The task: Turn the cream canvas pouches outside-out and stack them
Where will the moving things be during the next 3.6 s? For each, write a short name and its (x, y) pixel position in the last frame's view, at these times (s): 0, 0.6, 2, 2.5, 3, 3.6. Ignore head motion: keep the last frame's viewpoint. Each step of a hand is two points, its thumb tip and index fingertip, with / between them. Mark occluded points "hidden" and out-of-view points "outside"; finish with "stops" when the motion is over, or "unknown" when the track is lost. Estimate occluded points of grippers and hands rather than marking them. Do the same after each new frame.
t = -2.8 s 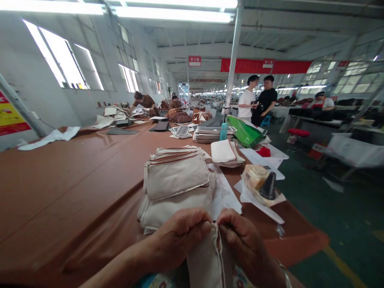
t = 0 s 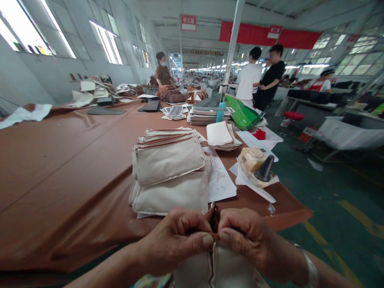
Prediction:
cream canvas pouch with brown lining: (213, 268) (213, 260) (210, 265) (201, 263) (208, 261) (207, 267)
left hand: (214, 240)/(210, 250) (217, 254)/(204, 236) (209, 228)/(201, 244) (216, 230)/(204, 237) (211, 239)/(208, 247) (215, 242)/(216, 251)
right hand: (219, 236)/(227, 249) (215, 227)/(222, 240) (217, 237)/(221, 246) (207, 228)/(212, 238) (233, 225)/(227, 227) (224, 242)/(218, 250)

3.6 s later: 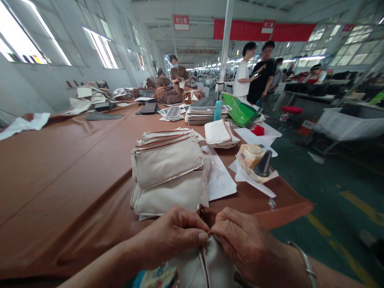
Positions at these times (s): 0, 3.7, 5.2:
cream canvas pouch with brown lining: (205, 262) (180, 219) (202, 253)
right hand: (221, 238)/(216, 246) (204, 211)/(200, 207) (201, 232)/(209, 232)

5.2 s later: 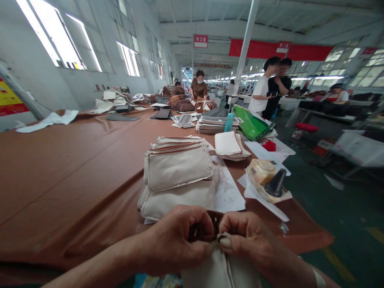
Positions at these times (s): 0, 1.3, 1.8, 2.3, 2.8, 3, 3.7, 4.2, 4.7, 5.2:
cream canvas pouch with brown lining: (219, 268) (219, 282) outside (211, 279) (217, 285) (217, 287) outside outside (218, 279) (228, 276)
left hand: (209, 249)/(210, 247) (211, 248)/(213, 248) (208, 250)/(210, 254) (216, 233)/(206, 249) (223, 254)/(220, 266) (220, 257)/(214, 266) (227, 256)/(216, 265) (222, 260)/(216, 270) (218, 230)/(211, 269) (220, 266)/(207, 272)
right hand: (219, 245)/(225, 247) (219, 248)/(226, 253) (226, 259)/(227, 261) (217, 250)/(224, 258) (221, 244)/(220, 248) (222, 247)/(220, 254) (236, 278)/(225, 267) (230, 258)/(233, 274) (238, 255)/(247, 269) (230, 255)/(237, 268)

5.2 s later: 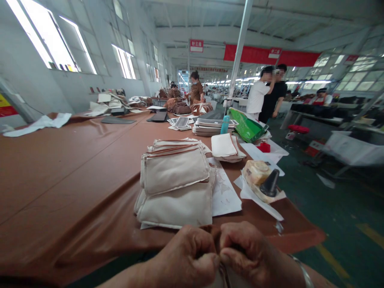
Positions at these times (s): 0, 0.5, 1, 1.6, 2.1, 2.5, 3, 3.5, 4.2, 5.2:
cream canvas pouch with brown lining: (225, 277) (203, 216) (224, 144) stops
cream canvas pouch with brown lining: (176, 170) (176, 170) (173, 170) (176, 187) (175, 238) outside outside outside outside outside
left hand: (215, 263)/(203, 270) (157, 202)/(154, 180) (184, 152)/(181, 149) (163, 170)/(163, 168) unknown
right hand: (225, 253)/(232, 264) (213, 182)/(206, 176) (216, 154)/(217, 153) (189, 156)/(186, 152) (180, 168)/(177, 163) outside unknown

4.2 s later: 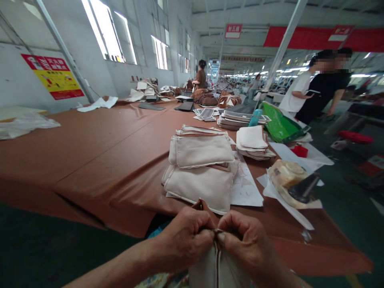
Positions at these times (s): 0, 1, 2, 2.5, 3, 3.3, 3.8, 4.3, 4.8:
cream canvas pouch with brown lining: (217, 266) outside outside outside outside outside outside outside outside
left hand: (209, 238)/(215, 248) (236, 257)/(223, 271) (213, 257)/(211, 265) (213, 257)/(214, 265) unknown
right hand: (218, 235)/(222, 240) (244, 256)/(244, 280) (233, 259)/(223, 264) (232, 263)/(223, 270) (226, 262)/(219, 274) (226, 264)/(224, 277) (227, 265)/(234, 285) (224, 274)/(229, 283) outside

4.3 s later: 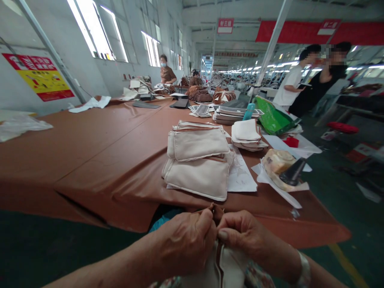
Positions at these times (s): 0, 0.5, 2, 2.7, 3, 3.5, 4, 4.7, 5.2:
cream canvas pouch with brown lining: (219, 268) (213, 270) (182, 276) (168, 277) (179, 273) (180, 272) (183, 269) (188, 270) (190, 266)
left hand: (206, 235)/(209, 233) (221, 238)/(206, 249) (162, 269)/(169, 250) (168, 275)/(181, 246) (186, 253)/(183, 249) (184, 242)/(185, 246) (189, 239)/(186, 247) (191, 228)/(192, 239) (182, 238)/(185, 235)
right hand: (219, 234)/(224, 244) (220, 243)/(224, 250) (221, 229)/(218, 230) (194, 226)/(193, 234) (195, 225)/(195, 237) (199, 216)/(196, 227) (198, 239)/(199, 241) (193, 234)/(198, 235) (199, 230)/(200, 232)

